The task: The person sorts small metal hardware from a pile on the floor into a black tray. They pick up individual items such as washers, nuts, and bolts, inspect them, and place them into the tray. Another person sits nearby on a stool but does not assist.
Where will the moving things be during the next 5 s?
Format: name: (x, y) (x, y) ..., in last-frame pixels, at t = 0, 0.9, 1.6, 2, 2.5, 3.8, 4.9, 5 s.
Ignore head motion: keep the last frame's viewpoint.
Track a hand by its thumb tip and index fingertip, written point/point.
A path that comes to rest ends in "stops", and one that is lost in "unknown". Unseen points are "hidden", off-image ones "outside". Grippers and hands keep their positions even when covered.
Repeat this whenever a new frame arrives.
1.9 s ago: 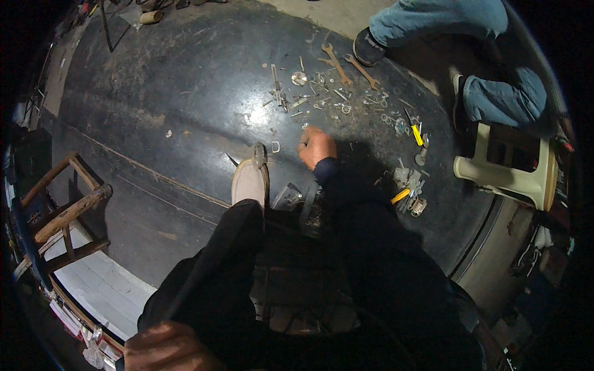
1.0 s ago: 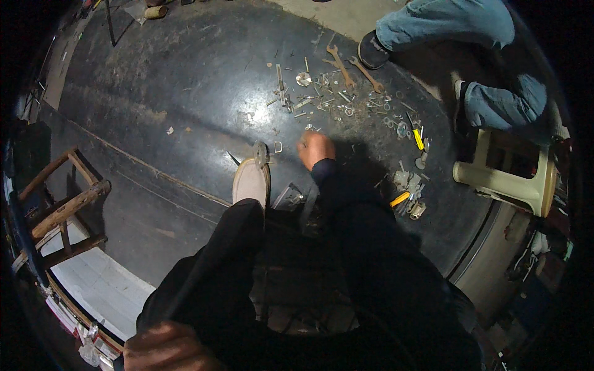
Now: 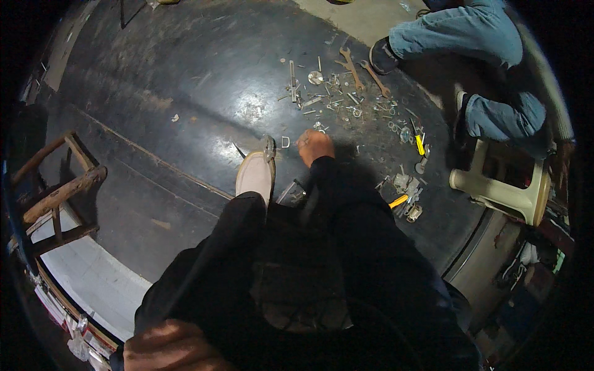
left hand: outside outside outside outside outside/(263, 358) outside outside/(272, 370) (272, 370)/(257, 358)
right hand: (302, 140)/(303, 141) (331, 154)/(334, 151) (322, 153)/(327, 153) (341, 206)/(342, 202) (325, 130)/(330, 125) (347, 190)/(350, 186) (322, 141)/(327, 136) (322, 141)/(327, 137)

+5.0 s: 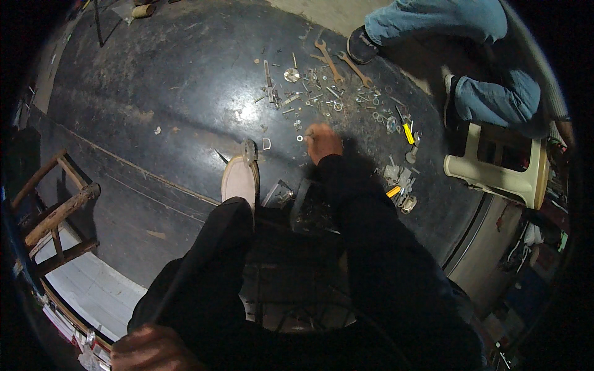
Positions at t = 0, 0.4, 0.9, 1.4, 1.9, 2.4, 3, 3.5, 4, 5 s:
large silver washer: (306, 137) (308, 141) (309, 146) (311, 152) (311, 152) hidden hidden hidden (311, 152) hidden
left hand: outside/(218, 366) outside outside outside outside outside outside/(236, 370) outside/(230, 369) outside outside
right hand: (305, 139)/(310, 134) (300, 140)/(305, 136) (296, 131)/(302, 123) (310, 136)/(315, 132) (332, 213)/(329, 204) (305, 141)/(313, 141) (300, 131)/(304, 127) (298, 130)/(303, 127) (314, 156)/(317, 151) (308, 135)/(311, 131)

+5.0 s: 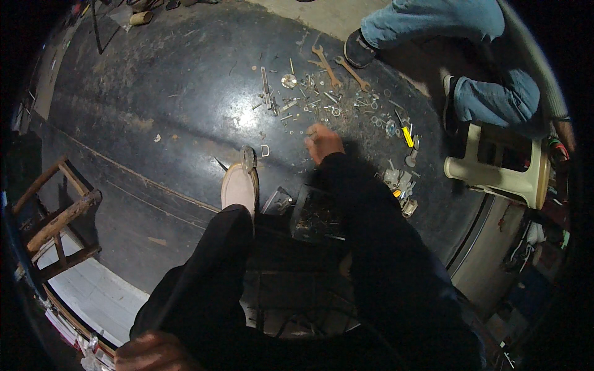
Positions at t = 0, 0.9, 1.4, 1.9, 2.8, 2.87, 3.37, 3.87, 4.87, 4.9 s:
left hand: outside outside outside outside/(207, 365) outside outside outside outside/(216, 365) outside/(233, 357) outside/(234, 358)
right hand: (307, 140)/(310, 136) (343, 199)/(343, 193) (308, 137)/(309, 136) (296, 133)/(299, 131) (311, 166)/(312, 162) (319, 184)/(321, 180) (305, 129)/(308, 127) (296, 122)/(300, 118) (299, 146)/(303, 144) (301, 150)/(304, 149)

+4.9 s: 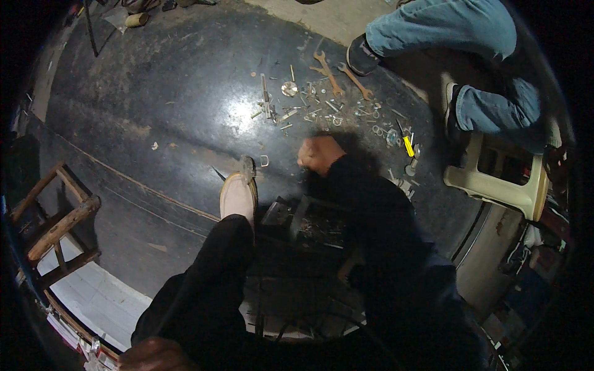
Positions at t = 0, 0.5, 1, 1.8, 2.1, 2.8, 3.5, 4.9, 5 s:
right hand: (300, 160)/(304, 158) (297, 146)/(305, 142) (287, 136)/(295, 133) (322, 196)/(321, 191) (331, 131)/(336, 129) (334, 133)/(334, 128) (325, 131)/(329, 130) (365, 172)/(364, 173) (362, 172)/(362, 173)

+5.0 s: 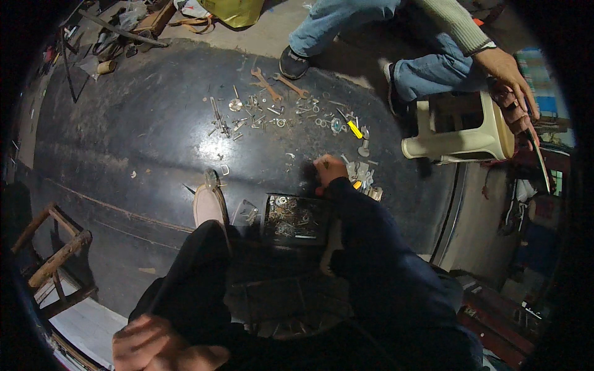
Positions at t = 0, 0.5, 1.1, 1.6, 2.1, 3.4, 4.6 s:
left hand: (212, 363)/(213, 354) (204, 339)/(208, 330) (227, 350)/(233, 340) (249, 348)/(256, 335) (268, 322)/(279, 304) (331, 162)/(328, 155) (186, 157)/(204, 141)
right hand: (315, 164)/(317, 164) (296, 157)/(299, 157) (314, 163)/(316, 161) (319, 160)/(316, 158) (329, 166)/(331, 144) (386, 180)/(369, 165) (383, 205)/(373, 190)

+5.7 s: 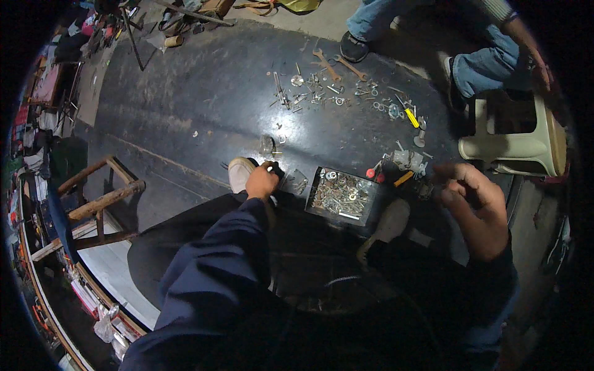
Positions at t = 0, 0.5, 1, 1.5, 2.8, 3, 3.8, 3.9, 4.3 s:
left hand: (271, 173)/(272, 164) (281, 146)/(275, 137) (281, 143)/(274, 135) (337, 168)/(333, 166) (344, 194)/(342, 177) (341, 193)/(341, 178) (338, 194)/(338, 179) (340, 193)/(340, 183) (350, 192)/(352, 182)
right hand: (450, 197)/(443, 179) (446, 196)/(442, 176) (446, 201)/(442, 180) (475, 197)/(469, 179) (468, 210)/(465, 188) (468, 209)/(466, 187) (493, 192)/(490, 174) stops

